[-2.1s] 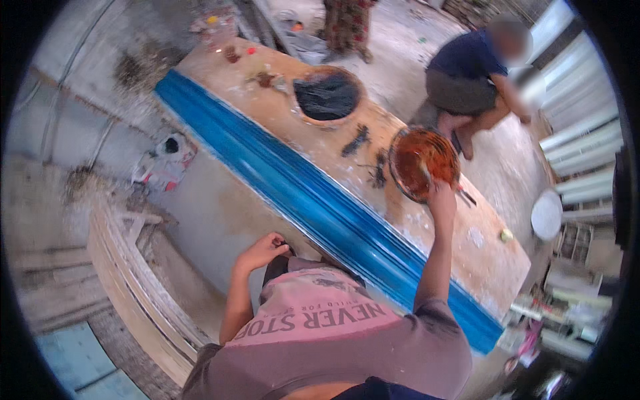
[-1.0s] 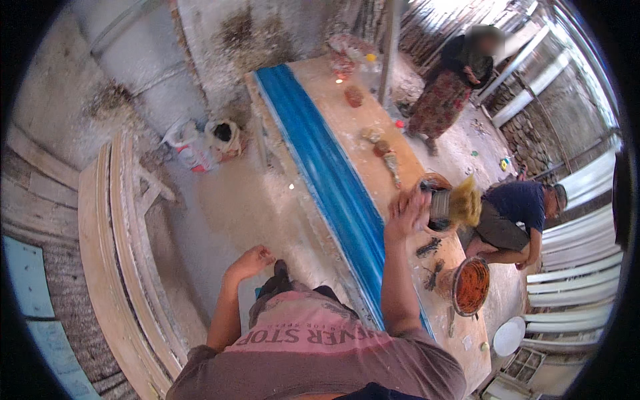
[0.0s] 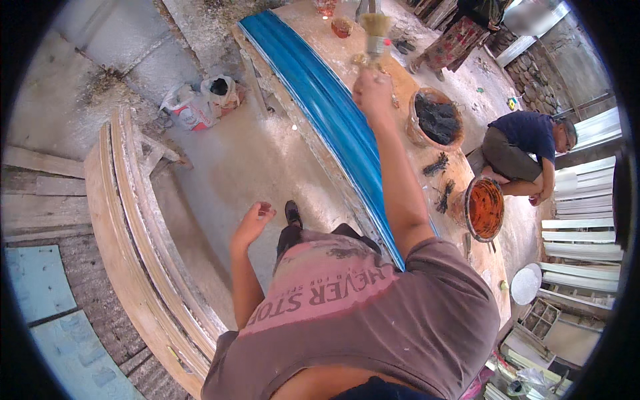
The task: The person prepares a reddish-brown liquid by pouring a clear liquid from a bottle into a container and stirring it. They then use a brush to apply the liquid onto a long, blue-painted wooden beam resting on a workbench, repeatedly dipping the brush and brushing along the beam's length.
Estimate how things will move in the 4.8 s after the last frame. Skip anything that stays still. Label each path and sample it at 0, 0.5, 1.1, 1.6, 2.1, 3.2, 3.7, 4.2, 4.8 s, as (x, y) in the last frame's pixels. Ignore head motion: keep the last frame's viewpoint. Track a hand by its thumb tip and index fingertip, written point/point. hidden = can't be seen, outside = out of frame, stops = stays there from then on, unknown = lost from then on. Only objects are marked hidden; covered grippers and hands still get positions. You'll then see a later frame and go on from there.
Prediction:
paintbrush with yellowish bristles: (375, 46) (490, 211) (509, 338) (487, 358) (489, 382) (516, 349) (481, 284) (479, 193) (389, 43)
left hand: (273, 213)/(269, 209) (319, 288)/(310, 280) (311, 340)/(309, 337) (319, 357)/(316, 354) (346, 361)/(343, 358) (302, 348)/(301, 345) (288, 321)/(286, 318) (265, 263)/(266, 263) (222, 189)/(224, 192)
right hand: (364, 67)/(360, 82) (459, 211)/(446, 220) (492, 341)/(480, 345) (480, 368)/(475, 368) (481, 390)/(478, 390) (492, 347)/(491, 345) (478, 298)/(476, 301) (445, 190)/(440, 193) (353, 51)/(352, 58)

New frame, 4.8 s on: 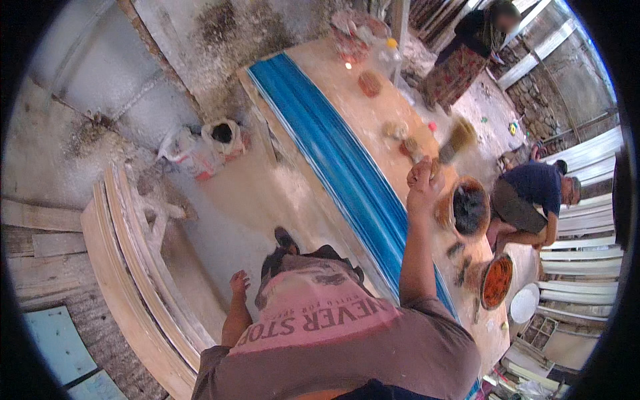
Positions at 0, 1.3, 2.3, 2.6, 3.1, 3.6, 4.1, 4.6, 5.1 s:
paintbrush with yellowish bristles: (447, 152) (356, 45) (489, 249) (486, 294) (468, 366) (493, 390) (465, 397) (470, 393) (471, 377)
left hand: (243, 268)/(244, 269) (209, 198)/(211, 198) (276, 283)/(273, 279) (272, 319)/(272, 316) (304, 362)/(301, 360) (323, 363)/(320, 360) (377, 378)/(374, 376) (381, 378)/(377, 375) (379, 393)/(376, 389)
right hand: (406, 157)/(402, 161) (336, 70)/(340, 70) (460, 265)/(455, 262) (471, 313)/(471, 309) (473, 367)/(473, 368) (480, 399)/(480, 399) (466, 398)/(467, 395) (475, 392)/(471, 393) (474, 378)/(471, 377)

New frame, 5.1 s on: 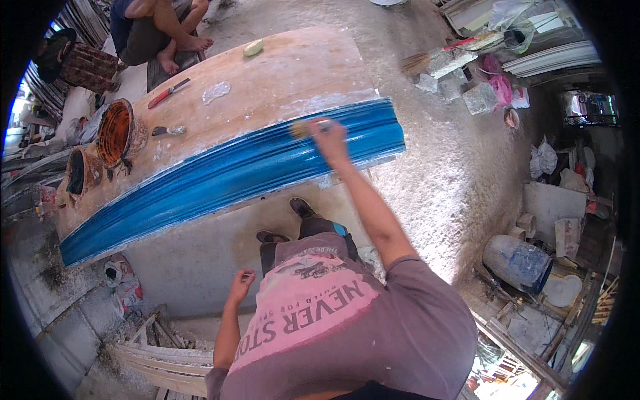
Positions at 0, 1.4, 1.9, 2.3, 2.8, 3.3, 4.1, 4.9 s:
paintbrush with yellowish bristles: (310, 128) (158, 179) (78, 225) (116, 213) (69, 236) (82, 235) (70, 238) (60, 243)
left hand: (251, 274)/(251, 272) (172, 316)/(177, 312) (135, 314)/(138, 312) (133, 304)/(137, 301) (97, 282)/(99, 281) (104, 292)/(108, 290) (104, 293)/(106, 291) (113, 296)/(114, 294)
right hand: (314, 123)/(316, 124) (149, 175)/(157, 174) (77, 227)/(79, 225) (112, 208)/(117, 207) (67, 237)/(69, 236) (79, 230)/(82, 228) (68, 238)/(72, 235) (59, 245)/(60, 242)

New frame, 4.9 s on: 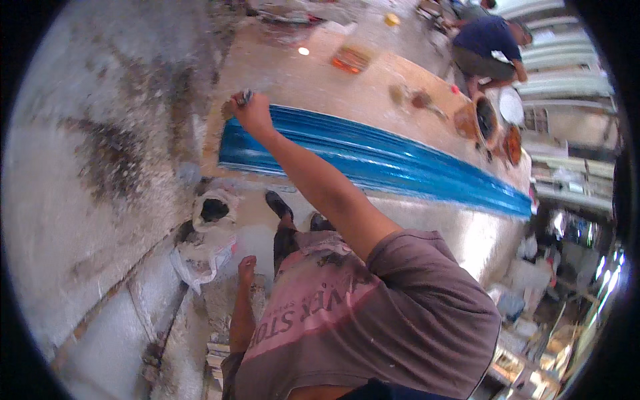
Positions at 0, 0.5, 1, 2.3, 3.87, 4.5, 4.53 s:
paintbrush with yellowish bristles: (239, 102) (437, 155) (465, 163) (495, 181) (525, 201) stops
left hand: (254, 260)/(254, 256) (227, 244)/(227, 242) (268, 218)/(266, 215) (394, 260)/(389, 259) (462, 239)/(456, 241) (459, 262)/(454, 263) (458, 265)/(453, 266)
right hand: (234, 102)/(238, 100) (425, 151)/(428, 148) (462, 155)/(460, 156) (497, 179)/(497, 178) (524, 202)/(525, 200) stops

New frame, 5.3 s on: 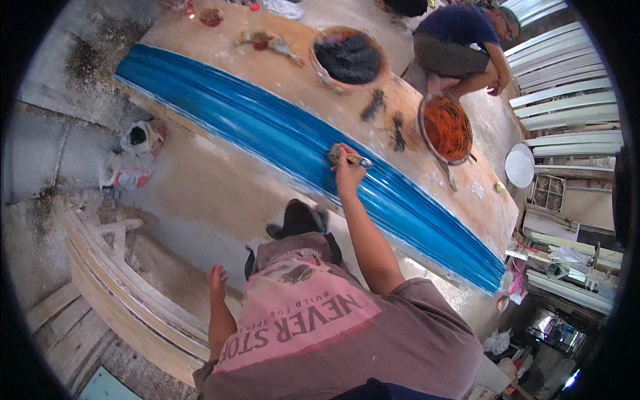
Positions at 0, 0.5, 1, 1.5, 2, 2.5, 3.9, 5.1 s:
paintbrush with yellowish bristles: (345, 157) (215, 86) (150, 60) (146, 67) (130, 54) (308, 138) (445, 235) (459, 241)
left hand: (218, 264)/(220, 263) (173, 233)/(178, 235) (134, 191)/(139, 190) (104, 169)/(109, 170) (117, 157)/(122, 159) (135, 175)/(138, 175) (249, 255)/(247, 253) (341, 267)/(338, 265)
right hand: (342, 149)/(342, 146) (208, 80)/(211, 80) (146, 58)/(148, 57) (146, 65)/(150, 65) (128, 52)/(131, 53) (305, 134)/(309, 136) (446, 233)/(444, 232) (460, 241)/(458, 239)

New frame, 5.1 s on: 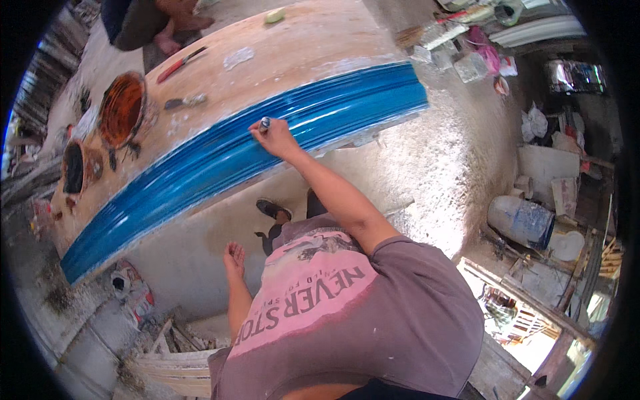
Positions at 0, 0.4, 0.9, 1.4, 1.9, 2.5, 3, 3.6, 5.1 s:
paintbrush with yellowish bristles: (264, 126) (433, 81) (420, 96) (192, 163) (267, 144) (165, 192) (87, 256) (75, 263) (73, 277)
left hand: (226, 244)/(229, 242) (215, 190)/(212, 190) (227, 174)/(212, 189) (191, 205)/(193, 203) (136, 241)/(139, 238) (103, 265)/(107, 262) (90, 269)/(93, 266) (82, 276)/(85, 273) (82, 284)/(83, 278)
right hand: (263, 126)/(263, 125) (429, 79)/(432, 84) (421, 93)/(419, 91) (185, 172)/(186, 170) (257, 138)/(261, 133) (160, 190)/(166, 184) (86, 258)/(87, 255) (74, 265)/(74, 261) (72, 279)/(71, 276)

